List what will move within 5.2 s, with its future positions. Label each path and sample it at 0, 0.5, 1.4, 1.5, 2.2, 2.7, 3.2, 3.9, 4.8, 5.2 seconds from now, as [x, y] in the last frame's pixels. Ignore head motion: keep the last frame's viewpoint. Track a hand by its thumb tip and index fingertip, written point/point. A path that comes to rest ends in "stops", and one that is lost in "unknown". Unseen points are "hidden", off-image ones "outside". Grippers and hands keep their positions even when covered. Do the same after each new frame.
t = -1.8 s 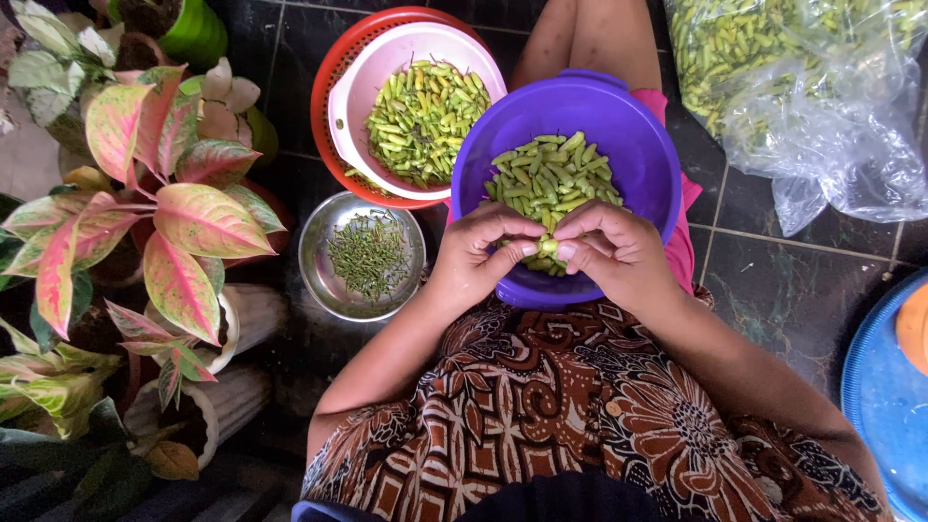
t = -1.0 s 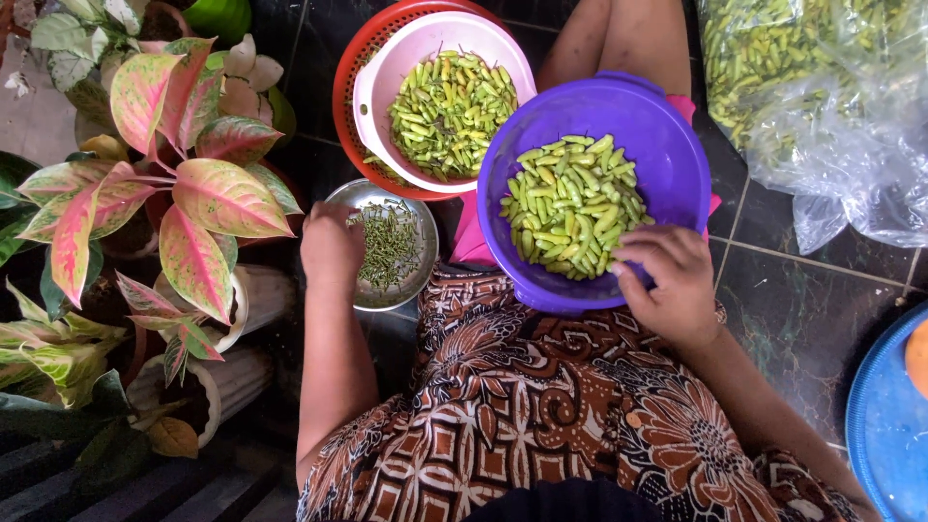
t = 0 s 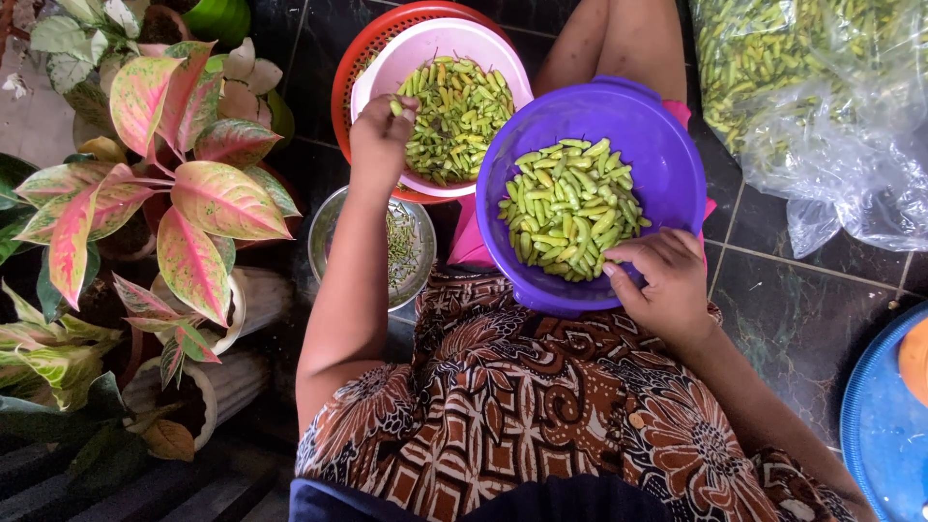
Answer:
small bunch of green chilies: [397, 107] [565, 238] [558, 245] [558, 245] [583, 240] [578, 256] [574, 272] hidden hidden hidden
left hand: [407, 114]/[417, 106] [558, 237]/[566, 218] [528, 214]/[536, 213] [527, 215]/[535, 213] [580, 244]/[574, 234] [575, 245]/[574, 236] [561, 259]/[564, 258] [386, 195]/[378, 171] [421, 95]/[427, 70] [476, 142]/[471, 119]
right hand: [611, 265]/[613, 254] [565, 253]/[574, 241] [566, 255]/[565, 229] [564, 262]/[569, 240] [592, 237]/[602, 233] [584, 251]/[593, 246] [583, 282]/[591, 276] [687, 259]/[704, 199] [683, 257]/[702, 198] [681, 259]/[697, 204]

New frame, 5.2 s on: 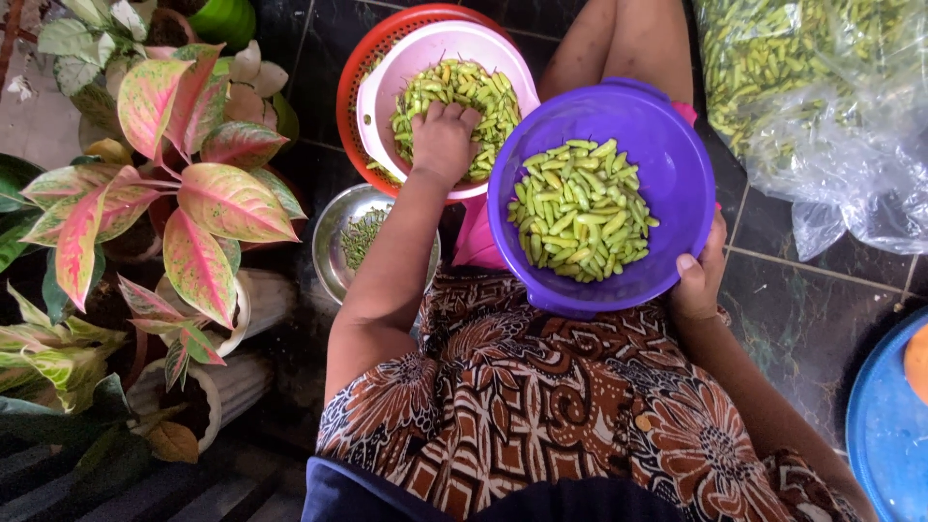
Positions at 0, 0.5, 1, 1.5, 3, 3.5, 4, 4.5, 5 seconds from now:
green chili pepper: hidden [428, 119] [498, 172] [611, 263] hidden hidden hidden hidden hidden
small bunch of green chilies: hidden hidden hidden hidden hidden [452, 170] [571, 238] stops
left hand: [476, 144]/[470, 121] [423, 105]/[444, 89] [503, 181]/[497, 172] [607, 266]/[603, 261] [426, 111]/[416, 111] [445, 166]/[448, 144] [559, 237]/[556, 223] [558, 229]/[559, 232] [563, 237]/[562, 233]
right hand: [682, 259]/[697, 204] [680, 260]/[690, 202] [684, 253]/[689, 247] [620, 267]/[622, 258] [623, 263]/[628, 254] [616, 255]/[616, 224] [564, 247]/[563, 211] [576, 240]/[584, 230] [584, 238]/[590, 228]

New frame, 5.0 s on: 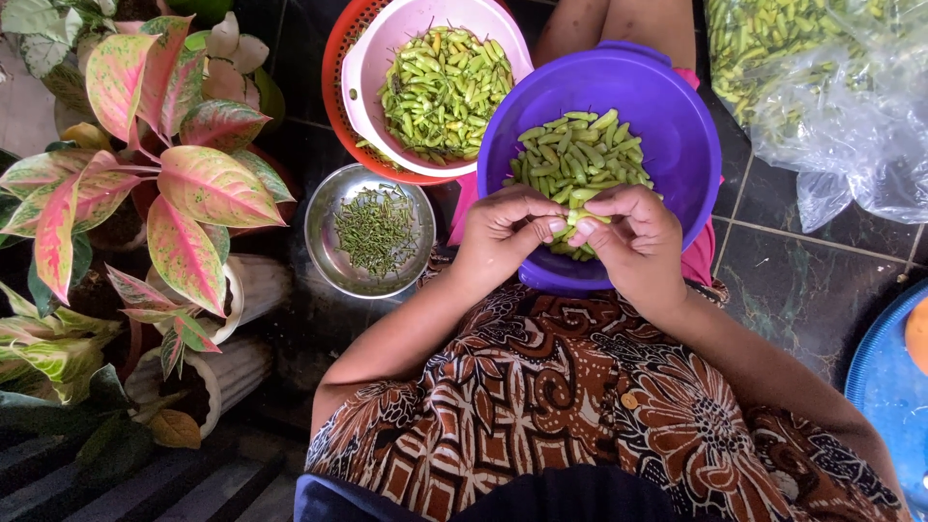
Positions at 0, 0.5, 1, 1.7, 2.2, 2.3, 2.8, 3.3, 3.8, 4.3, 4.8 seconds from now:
small bunch of green chilies: hidden hidden hidden hidden [414, 82] [418, 83] [582, 203] [542, 211] [574, 219] [583, 220] hidden
left hand: [562, 219]/[560, 215] [506, 219]/[507, 218] [347, 186]/[350, 176] [418, 84]/[420, 76] [409, 79]/[410, 71] [415, 80]/[417, 54] [575, 199]/[577, 183] [533, 179]/[541, 181] [559, 204]/[558, 197] [569, 217]/[572, 216] [380, 201]/[379, 202]
right hand: [583, 220]/[589, 209] [591, 222]/[593, 207] [616, 227]/[618, 209] [607, 230]/[614, 212] [609, 231]/[615, 212] [609, 232]/[614, 213] [571, 219]/[571, 229] [583, 213]/[571, 183] [581, 222]/[595, 221] [600, 216]/[601, 230] [613, 218]/[608, 187]

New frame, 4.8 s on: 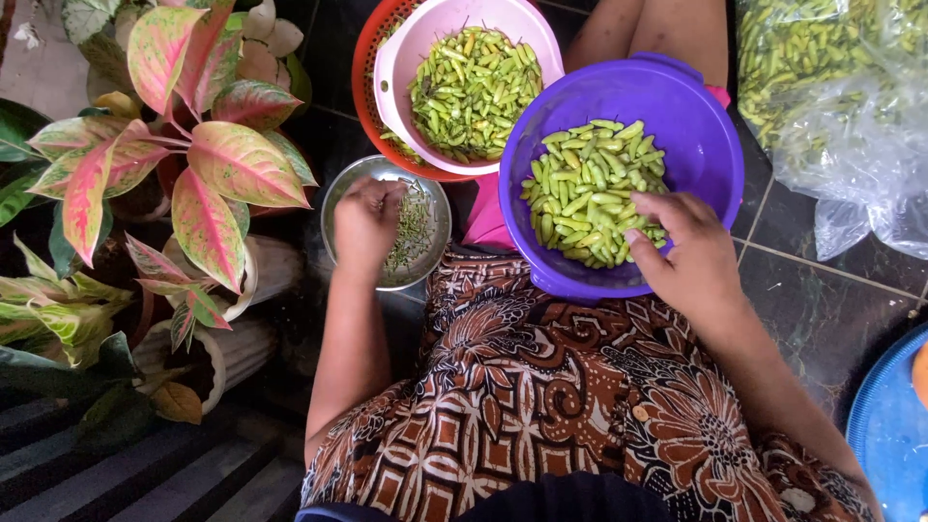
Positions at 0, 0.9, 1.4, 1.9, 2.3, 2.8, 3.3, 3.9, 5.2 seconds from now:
purple plastic bowl: [621, 175] [621, 175] [621, 175] [621, 175] [621, 175] [621, 175] [621, 175] [621, 175] [644, 186]
small bunch of green chilies: hidden hidden hidden [530, 180] [608, 234] [587, 204] [591, 233] [581, 243] hidden
left hand: [401, 194]/[400, 195] [414, 107]/[412, 103] [422, 119]/[418, 123] [530, 184]/[530, 178] [592, 243]/[591, 237] [575, 205]/[579, 197] [585, 225]/[581, 216] [576, 237]/[567, 235] [514, 123]/[531, 65]
right hand: [636, 232]/[634, 201] [623, 239]/[625, 209] [622, 245]/[625, 214] [615, 237]/[613, 209] [606, 237]/[605, 225] [574, 245]/[577, 214] [582, 249]/[598, 258] [583, 252]/[602, 260] [663, 251]/[667, 266]

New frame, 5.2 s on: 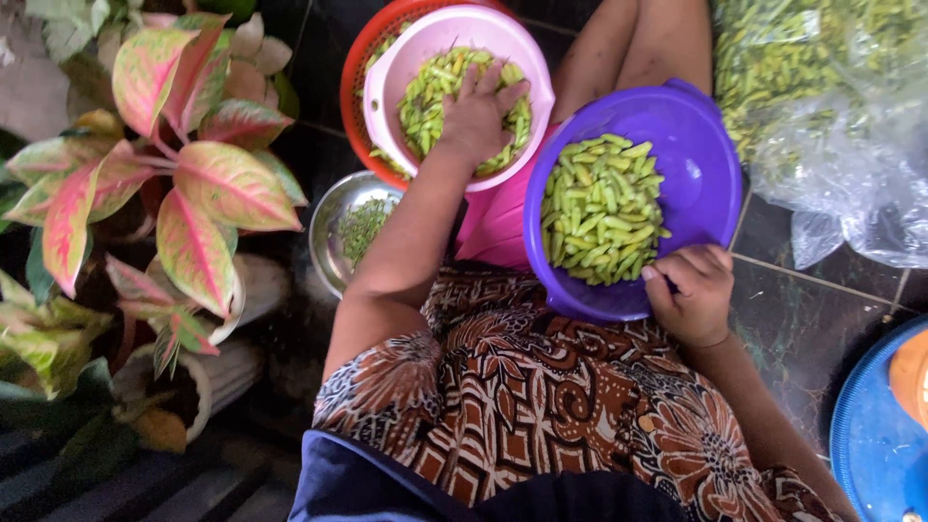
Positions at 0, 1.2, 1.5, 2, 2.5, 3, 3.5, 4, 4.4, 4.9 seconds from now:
purple plastic bowl: [632, 200] [623, 196] [624, 195] [624, 193] [614, 192] stops
small bunch of green chilies: hidden hidden hidden hidden [503, 133] [590, 250] [620, 229] [590, 252] hidden hidden
left hand: [506, 138]/[523, 82] [447, 88]/[454, 80] [427, 86]/[427, 84] [427, 84]/[441, 85] [501, 111]/[501, 108] [598, 247]/[598, 248] [586, 217]/[586, 221] [563, 231]/[567, 226] [370, 230]/[379, 221] [449, 125]/[452, 100]
right hand: [651, 263]/[655, 278] [651, 260]/[656, 272] [652, 260]/[658, 272] [653, 259]/[659, 271] [633, 247]/[630, 227] [607, 243]/[605, 231] [620, 243]/[620, 213] [596, 255]/[598, 248] [608, 246]/[601, 222] [606, 249]/[606, 227]

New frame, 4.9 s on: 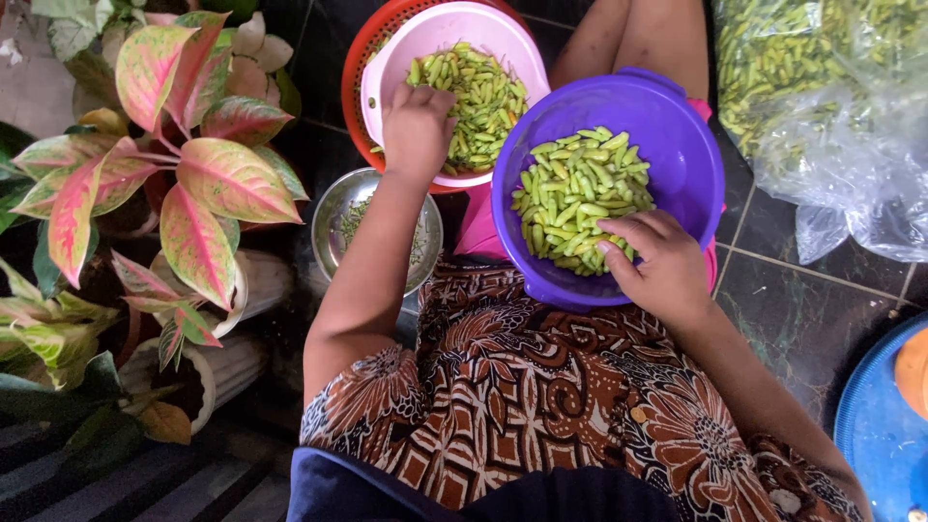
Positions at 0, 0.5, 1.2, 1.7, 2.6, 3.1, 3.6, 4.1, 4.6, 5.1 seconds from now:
green chili pepper: hidden [452, 86] [592, 210] [590, 217] hidden hidden hidden hidden hidden hidden
small bunch of green chilies: hidden hidden hidden hidden hidden [425, 103] [559, 190] [599, 227] [582, 230] [588, 238]
left hand: [447, 123]/[449, 98] [439, 98]/[447, 82] [572, 209]/[575, 199] [571, 217]/[575, 212] [438, 113]/[393, 109] [424, 115]/[419, 113] [550, 192]/[556, 192] [589, 234]/[582, 235] [576, 227]/[575, 224] [587, 244]/[584, 244]
right hand: [606, 245]/[606, 223] [609, 245]/[610, 224] [598, 209]/[596, 191] [603, 218]/[592, 208] [612, 243]/[616, 224] [613, 243]/[615, 224] [604, 231]/[602, 203] [611, 235]/[618, 209] [606, 236]/[606, 230] [580, 235]/[591, 223]

